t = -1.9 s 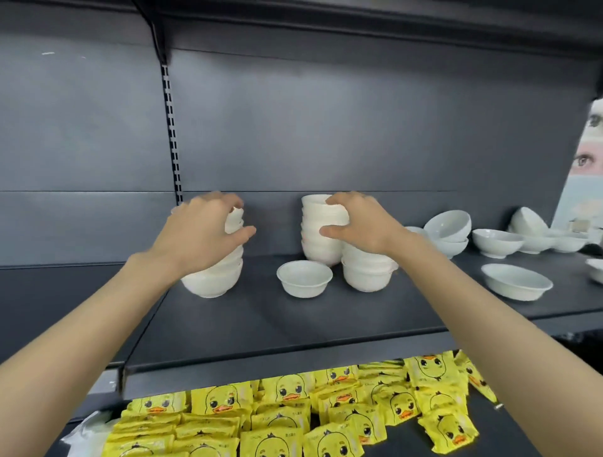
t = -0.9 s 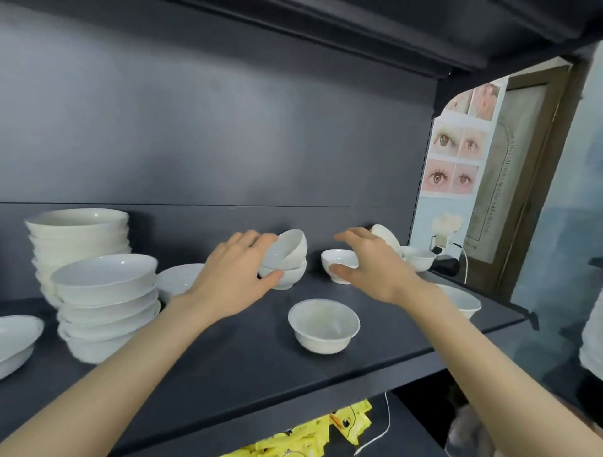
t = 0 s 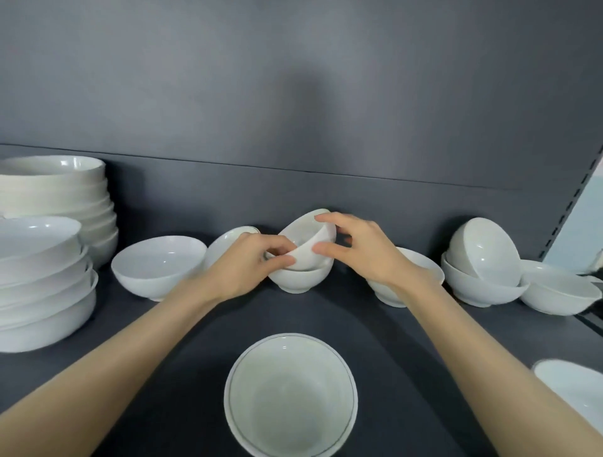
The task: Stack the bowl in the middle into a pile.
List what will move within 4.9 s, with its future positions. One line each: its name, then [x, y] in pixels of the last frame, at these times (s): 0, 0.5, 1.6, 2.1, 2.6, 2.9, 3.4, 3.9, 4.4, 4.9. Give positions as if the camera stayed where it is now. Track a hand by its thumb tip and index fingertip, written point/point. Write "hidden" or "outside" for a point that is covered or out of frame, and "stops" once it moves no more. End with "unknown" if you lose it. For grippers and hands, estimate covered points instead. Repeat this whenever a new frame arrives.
shallow white bowl with thin rim line: [229, 243] [229, 243] [229, 243] [238, 247] [239, 244] [278, 228] [302, 330] [292, 372] [292, 370] [422, 347]
shallow white bowl with thin rim line: [290, 395] [290, 395] [290, 395] [290, 395] [290, 395] [290, 395] [290, 395] [290, 395] [291, 419] [414, 406]
left hand: [293, 256]/[295, 260] [288, 252]/[291, 254] [279, 258]/[274, 224] [245, 263]/[235, 267] [234, 236]/[234, 242] [257, 224]/[265, 221] [287, 363]/[256, 288] [275, 448]/[246, 351] outside/[252, 354] [414, 450]/[389, 338]
right hand: [312, 246]/[314, 216] [312, 253]/[320, 236] [308, 262]/[322, 231] [302, 273]/[321, 231] [300, 272]/[319, 230] [295, 235]/[310, 171] [326, 393]/[328, 328] [317, 447]/[309, 357] [317, 428]/[323, 348] [493, 429]/[501, 363]

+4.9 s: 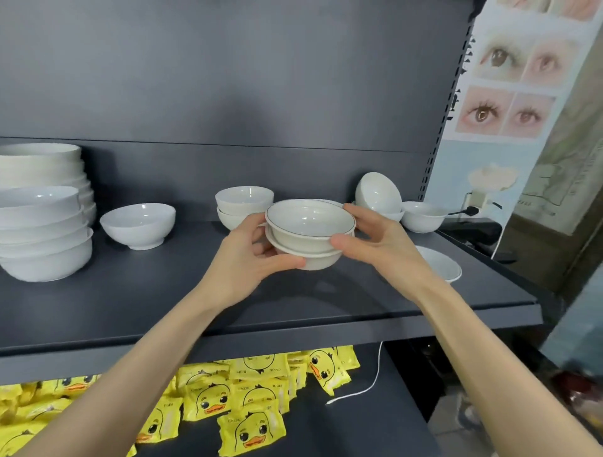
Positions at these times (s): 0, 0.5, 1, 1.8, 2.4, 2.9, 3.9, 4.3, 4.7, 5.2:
shallow white bowl with thin rim line: [310, 223] [451, 228] [450, 239] [441, 245] [436, 239] [222, 260] outside outside outside outside
shallow white bowl with thin rim line: [309, 255] [424, 254] [417, 266] [409, 270] [403, 265] [222, 287] outside outside outside outside
shallow white bowl with thin rim line: [440, 265] [440, 265] [440, 265] [416, 283] [410, 279] [228, 309] outside outside outside outside
left hand: [301, 260]/[289, 216] [432, 260]/[414, 222] [456, 266]/[406, 233] [436, 277]/[409, 237] [429, 270]/[407, 229] [222, 308]/[200, 255] outside outside outside outside
right hand: [331, 239]/[332, 209] [467, 238]/[478, 219] [463, 248]/[459, 229] [457, 255]/[448, 225] [456, 252]/[442, 220] [249, 270]/[246, 224] outside outside outside outside

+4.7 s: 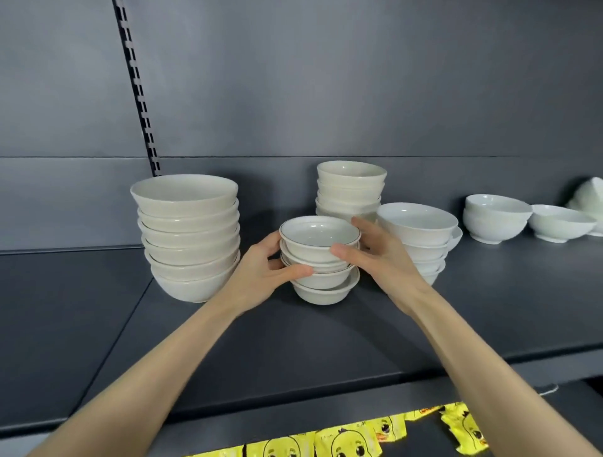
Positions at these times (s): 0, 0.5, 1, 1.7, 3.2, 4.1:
shallow white bowl with thin rim line: [319, 236] [301, 239] stops
shallow white bowl with thin rim line: [319, 262] [300, 264] stops
shallow white bowl with thin rim line: [320, 278] [300, 277] stops
shallow white bowl with thin rim line: [324, 293] [302, 290] stops
left hand: [310, 268]/[306, 229] [294, 269]/[286, 227] [295, 268]/[279, 226] [300, 281]/[272, 228] [297, 279]/[278, 243] [292, 258]/[281, 235]
right hand: [332, 247]/[346, 229] [314, 247]/[327, 219] [315, 264]/[323, 220] [316, 270]/[325, 221] [316, 262]/[324, 220] [322, 247]/[325, 220]

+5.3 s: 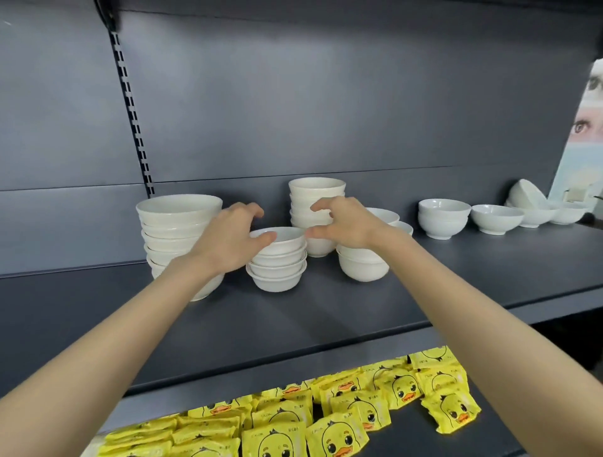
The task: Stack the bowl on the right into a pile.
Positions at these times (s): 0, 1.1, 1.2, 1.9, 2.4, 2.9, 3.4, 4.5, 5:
white footed bowl: [528, 195] [528, 195] [528, 195] [528, 195] [536, 194] [543, 191] [545, 197] [520, 179] [507, 195]
white footed bowl: [532, 217] [532, 217] [532, 217] [532, 217] [532, 217] [532, 217] [535, 219] [509, 201] [496, 215]
left hand: [274, 232]/[263, 212] outside/[594, 168] outside/[593, 169] [560, 198]/[545, 179] [540, 209]/[522, 180] [542, 201]/[523, 186] [548, 200]/[524, 206] [529, 197]/[499, 179] [516, 211]/[486, 194]
right hand: [303, 232]/[310, 205] outside outside [581, 199]/[572, 186] [546, 198]/[534, 187] [555, 192]/[543, 185] [558, 203]/[543, 197] [536, 195]/[521, 174] [524, 212]/[505, 190]

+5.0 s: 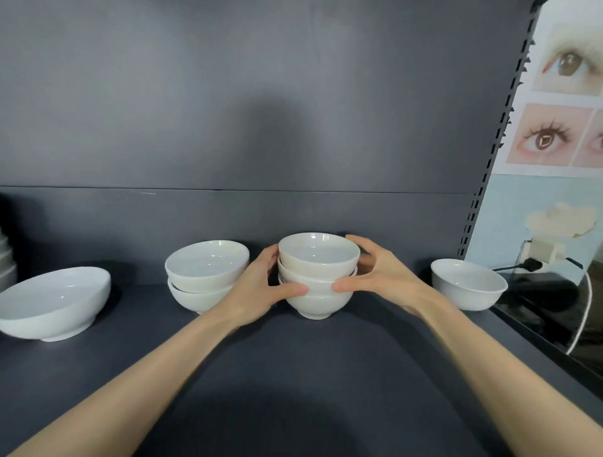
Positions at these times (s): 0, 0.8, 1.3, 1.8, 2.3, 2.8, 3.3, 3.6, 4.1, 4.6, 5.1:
white footed bowl: [207, 264] [207, 264] [207, 264] [207, 264] [207, 264] [207, 264] [202, 283] [201, 283] [205, 284] [205, 283] [184, 277]
white footed bowl: [202, 296] [202, 296] [202, 296] [202, 296] [202, 296] [202, 296] [202, 296] [202, 296] [204, 302] [203, 303] [183, 301]
white footed bowl: [318, 253] [318, 254] [321, 254] [286, 182] [202, 196] [203, 216] [204, 219] [203, 219] [204, 219] [206, 219] [185, 211]
white footed bowl: [318, 284] [316, 283] [318, 281] [284, 216] [212, 225] [216, 243] [218, 246] [216, 247] [218, 246] [220, 245] [198, 236]
white footed bowl: [317, 304] [317, 304] [318, 304] [286, 245] [200, 250] [202, 265] [204, 266] [203, 266] [208, 266] [208, 264] [187, 255]
left hand: [309, 290]/[292, 247] [307, 289]/[288, 248] [313, 307]/[298, 261] [277, 244]/[262, 201] [188, 249]/[175, 208] [192, 268]/[175, 232] [193, 272]/[180, 233] [193, 275]/[179, 232] [195, 287]/[184, 252] [191, 299]/[181, 247] [175, 304]/[159, 263]
right hand: [333, 291]/[339, 241] [329, 270]/[334, 239] [328, 289]/[344, 235] [299, 221]/[324, 160] [203, 230]/[230, 194] [206, 248]/[227, 213] [208, 252]/[231, 217] [209, 255]/[229, 220] [213, 269]/[224, 233] [211, 273]/[227, 235] [190, 280]/[202, 246]

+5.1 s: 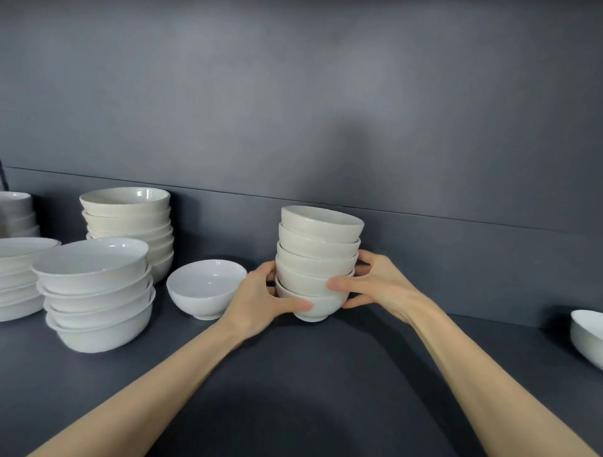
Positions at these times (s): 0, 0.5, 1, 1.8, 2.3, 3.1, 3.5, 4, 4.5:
white footed bowl: [315, 284] [244, 238] [216, 253] [244, 267] [287, 278] [299, 280] stops
white footed bowl: [312, 306] [243, 265] [215, 278] [244, 287] [287, 297] [298, 298] stops
white footed bowl: [321, 223] [245, 171] [215, 192] [245, 206] [294, 217] [309, 219] stops
white footed bowl: [318, 246] [245, 196] [215, 216] [244, 229] [291, 239] [306, 242] stops
white footed bowl: [317, 264] [244, 217] [215, 234] [244, 247] [289, 258] [303, 261] stops
white footed bowl: [205, 287] [205, 287] [205, 287] [245, 304] [286, 314] [297, 315] stops
left hand: [311, 308]/[293, 268] [251, 261]/[226, 227] [226, 273]/[202, 243] [250, 289]/[228, 254] [286, 302]/[273, 264] [291, 295]/[283, 253] [291, 297]/[283, 259] [288, 277]/[281, 251] [301, 246]/[283, 217]
right hand: [327, 289]/[331, 257] [261, 240]/[263, 210] [236, 253]/[232, 223] [259, 266]/[259, 236] [300, 278]/[309, 248] [313, 283]/[318, 251] [313, 283]/[318, 250] [317, 261]/[326, 232] [319, 223]/[330, 200]

